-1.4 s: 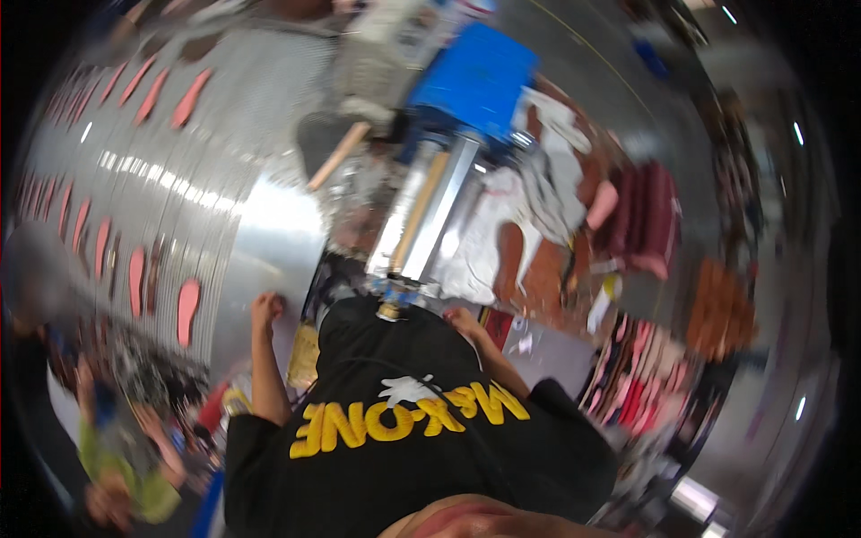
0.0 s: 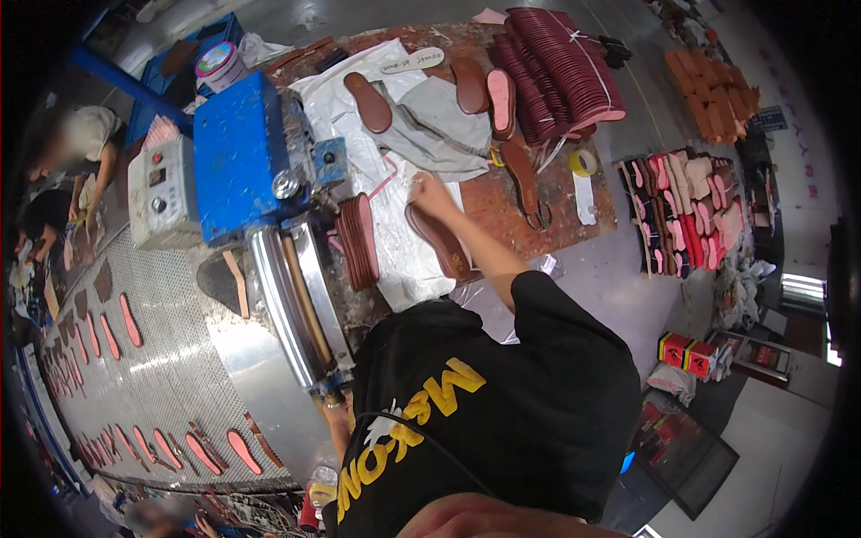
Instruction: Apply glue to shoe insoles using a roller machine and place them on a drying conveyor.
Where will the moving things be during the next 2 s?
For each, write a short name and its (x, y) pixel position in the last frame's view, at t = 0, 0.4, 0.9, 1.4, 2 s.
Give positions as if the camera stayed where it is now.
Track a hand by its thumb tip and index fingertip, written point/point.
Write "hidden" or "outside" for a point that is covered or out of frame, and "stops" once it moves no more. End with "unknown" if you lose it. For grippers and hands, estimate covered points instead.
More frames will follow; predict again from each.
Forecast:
stack of pink and brown insoles: (500, 102) (501, 97) (480, 105) (194, 142) (224, 163)
left hand: (342, 395)/(340, 393) (358, 404)/(355, 403) (335, 399)/(334, 400) (294, 401)/(295, 397) (264, 368)/(266, 366)
right hand: (415, 191)/(418, 178) (497, 119)/(514, 122) (487, 138)/(489, 130) (245, 147)/(227, 132) (232, 165)/(247, 126)

